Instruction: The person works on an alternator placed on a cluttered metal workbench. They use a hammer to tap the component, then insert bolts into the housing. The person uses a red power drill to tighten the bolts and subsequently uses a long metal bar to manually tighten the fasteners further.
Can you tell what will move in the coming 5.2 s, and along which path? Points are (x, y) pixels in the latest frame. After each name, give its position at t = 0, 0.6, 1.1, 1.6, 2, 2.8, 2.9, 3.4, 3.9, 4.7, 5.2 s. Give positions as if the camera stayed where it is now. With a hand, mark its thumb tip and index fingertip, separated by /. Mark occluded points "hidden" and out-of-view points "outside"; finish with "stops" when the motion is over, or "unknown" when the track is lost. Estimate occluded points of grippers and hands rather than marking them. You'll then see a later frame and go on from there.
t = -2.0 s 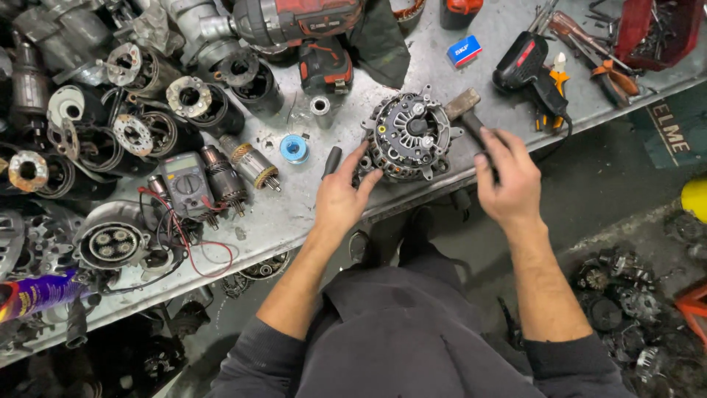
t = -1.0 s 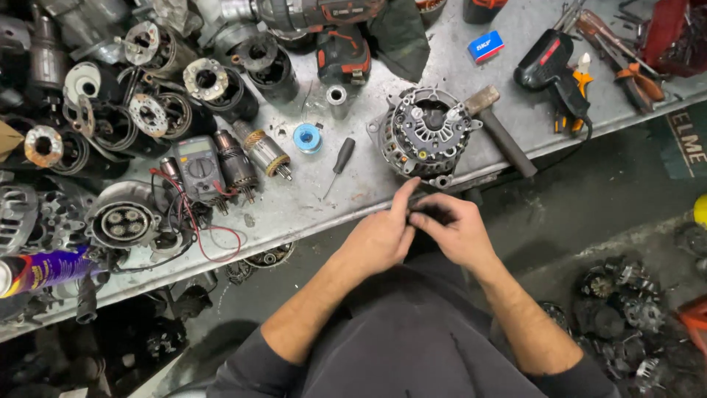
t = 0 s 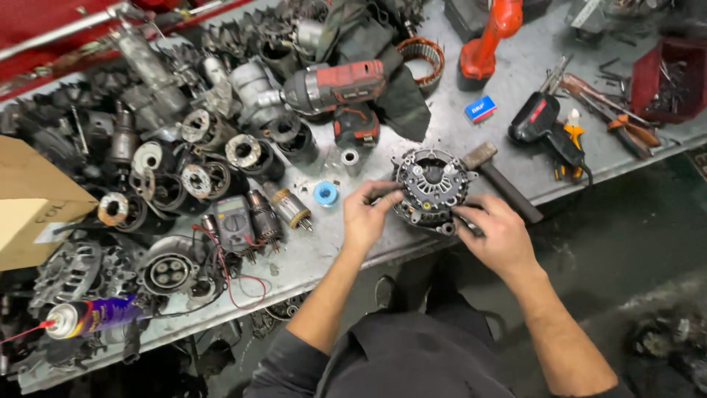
alternator: (431, 186) (428, 186) (434, 187) (436, 186) (435, 184) (438, 176) (443, 176) (451, 176) (436, 182) (430, 185) (430, 188)
orange-red cordless drill: (490, 40) (490, 40) (490, 40) (490, 40) (490, 40) (490, 40) (490, 40) (532, 16) (560, 238) (519, 221) (489, 203)
left hand: (399, 194)/(395, 183) (398, 197)/(395, 188) (397, 209)/(396, 198) (403, 203)/(394, 195) (401, 202)/(394, 194) (460, 218)/(400, 176) (456, 216)/(401, 171) (461, 228)/(414, 172) (457, 234)/(404, 174) (451, 236)/(399, 176) (451, 244)/(398, 177)
right hand: (457, 223)/(457, 208) (453, 228)/(455, 215) (463, 236)/(460, 216) (465, 229)/(459, 216) (468, 223)/(463, 218) (503, 107)/(506, 100) (502, 86)/(513, 61) (507, 33)/(522, 2) (569, 277)/(557, 251) (544, 253)/(511, 217) (522, 230)/(510, 213)

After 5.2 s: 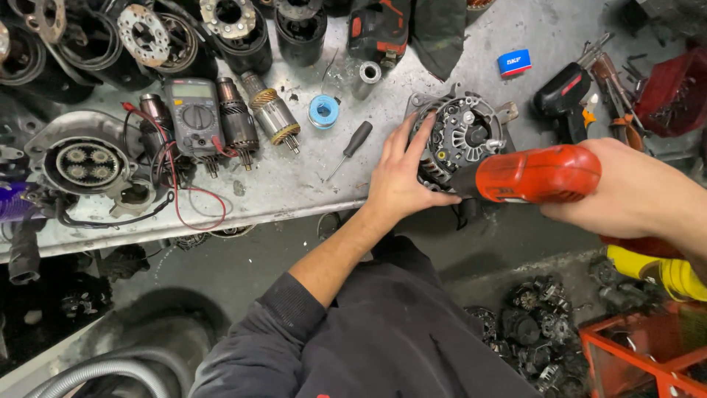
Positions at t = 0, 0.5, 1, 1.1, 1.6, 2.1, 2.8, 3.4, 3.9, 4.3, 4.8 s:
alternator: (461, 138) (467, 132) (462, 136) (463, 136) (461, 131) (461, 124) (457, 128) (466, 133) (466, 124) (463, 125) (458, 123)
orange-red cordless drill: (539, 179) (560, 166) (557, 182) (579, 181) (548, 178) (527, 162) (531, 149) (548, 173) (523, 152) (517, 154) (528, 144)
left hand: (455, 203)/(429, 113) (442, 198)/(434, 106) (461, 209)/(423, 123) (455, 202)/(420, 129) (446, 186)/(441, 110) (448, 184)/(438, 110) (454, 186)/(437, 116) (446, 194)/(438, 106) (450, 193)/(432, 102) (450, 192)/(432, 103) (457, 191)/(427, 104)
right hand: (546, 212)/(534, 190) (543, 210)/(516, 163) (554, 222)/(517, 176) (574, 221)/(539, 181) (523, 219)/(509, 184) (522, 208)/(496, 169) (534, 193)/(504, 146) (523, 218)/(507, 167) (517, 199)/(504, 165) (512, 202)/(484, 163) (521, 195)/(508, 165)

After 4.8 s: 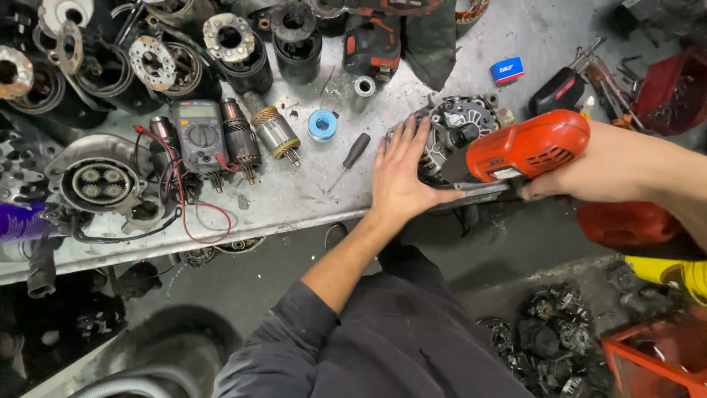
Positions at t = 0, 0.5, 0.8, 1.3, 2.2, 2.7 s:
alternator: (458, 133) (452, 144) (456, 136) (457, 133) (461, 139) (428, 158)
orange-red cordless drill: (527, 149) (564, 185) (524, 160) (525, 147) (524, 135) outside
left hand: (461, 198)/(427, 116) (446, 206)/(420, 118) (458, 200)/(430, 121) (456, 194)/(430, 116) (454, 198)/(436, 115) (449, 198)/(426, 123)
right hand: (523, 199)/(509, 170) (546, 230)/(528, 190) (512, 205)/(498, 171) (511, 189)/(497, 150) (529, 180)/(509, 152) outside

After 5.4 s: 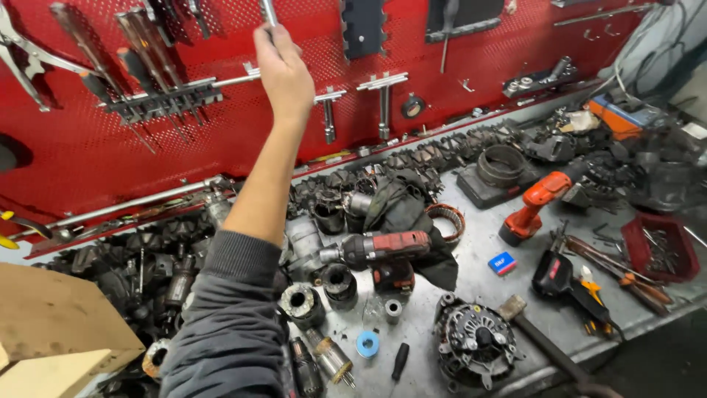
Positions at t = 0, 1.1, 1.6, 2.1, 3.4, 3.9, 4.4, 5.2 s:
long metal T-handle wrench: (268, 15) (535, 283) (539, 290) (538, 299) (537, 314) (544, 331) (544, 309) (560, 326)
left hand: (274, 25)/(285, 29) (464, 364)/(461, 350) (456, 374)/(453, 283) (463, 381)/(463, 297) (459, 367)/(463, 310) (467, 377)/(467, 306) (433, 353)/(478, 297) (463, 379)/(498, 312)
right hand: (575, 396)/(573, 380) (511, 295)/(480, 261) (490, 313)/(511, 321) (555, 282)/(504, 309) (505, 321)/(502, 276) (497, 340)/(504, 326) (555, 323)/(532, 288) (568, 327)/(543, 269)

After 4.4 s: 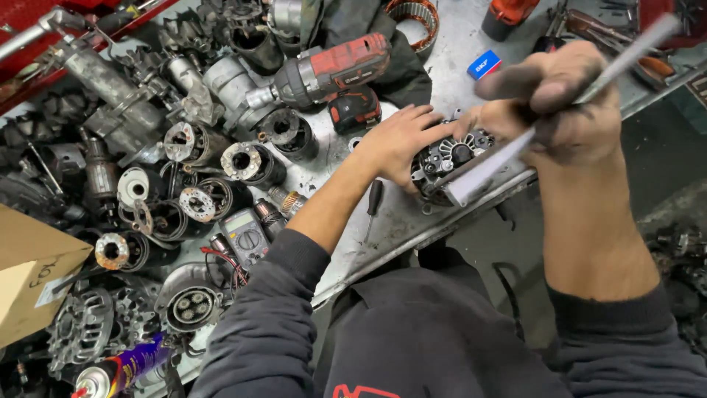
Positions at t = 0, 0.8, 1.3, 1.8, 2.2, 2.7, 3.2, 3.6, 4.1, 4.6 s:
alternator: (453, 164) (471, 163) (467, 167) (465, 167) (470, 176) (467, 168) (467, 168) (462, 170) stops
long metal T-handle wrench: (552, 119) (563, 138) (568, 148) (569, 116) (579, 127) (564, 128) (560, 126) (595, 124) (594, 172) (562, 155)
left hand: (409, 191)/(458, 123) (440, 209)/(481, 135) (435, 211)/(480, 138) (435, 207)/(478, 134) (435, 210)/(478, 139) (436, 208)/(476, 134) (435, 213)/(478, 139) (432, 212)/(475, 141) (436, 215)/(476, 140) (449, 194)/(475, 136)
right hand: (563, 136)/(542, 91) (575, 138)/(553, 63) (606, 174)/(574, 122) (530, 83)/(530, 120) (545, 137)/(550, 129) (548, 128)/(544, 90) (531, 118)/(548, 126) (622, 119)/(569, 143) (657, 129)/(582, 174) (484, 188)/(522, 164)

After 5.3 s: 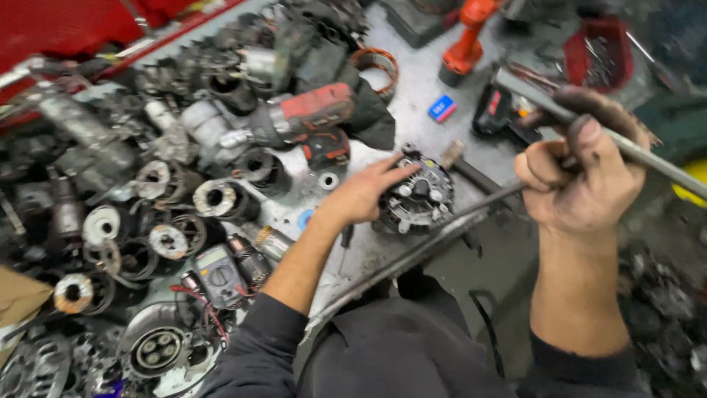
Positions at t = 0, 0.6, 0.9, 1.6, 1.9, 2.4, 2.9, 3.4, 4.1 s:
alternator: (415, 195) (406, 185) (409, 181) (424, 193) (419, 186) (414, 186) (420, 191) (419, 195) (422, 183)
long metal T-handle wrench: (591, 144) (547, 151) (544, 177) (542, 164) (553, 177) (514, 187) (525, 190) (538, 184) (584, 184)
left hand: (375, 207)/(416, 163) (460, 225)/(455, 188) (479, 218)/(463, 197) (434, 230)/(434, 195) (430, 231)/(437, 216) (423, 236)/(431, 221) (421, 240)/(428, 225) (404, 230)/(436, 164) (436, 224)/(415, 148)
right hand: (598, 124)/(573, 90) (535, 162)/(528, 122) (517, 176)/(517, 163) (506, 152)/(532, 151) (516, 153)/(534, 134) (501, 209)/(500, 200) (578, 190)/(541, 219) (554, 179)/(494, 169) (566, 153)/(593, 165)

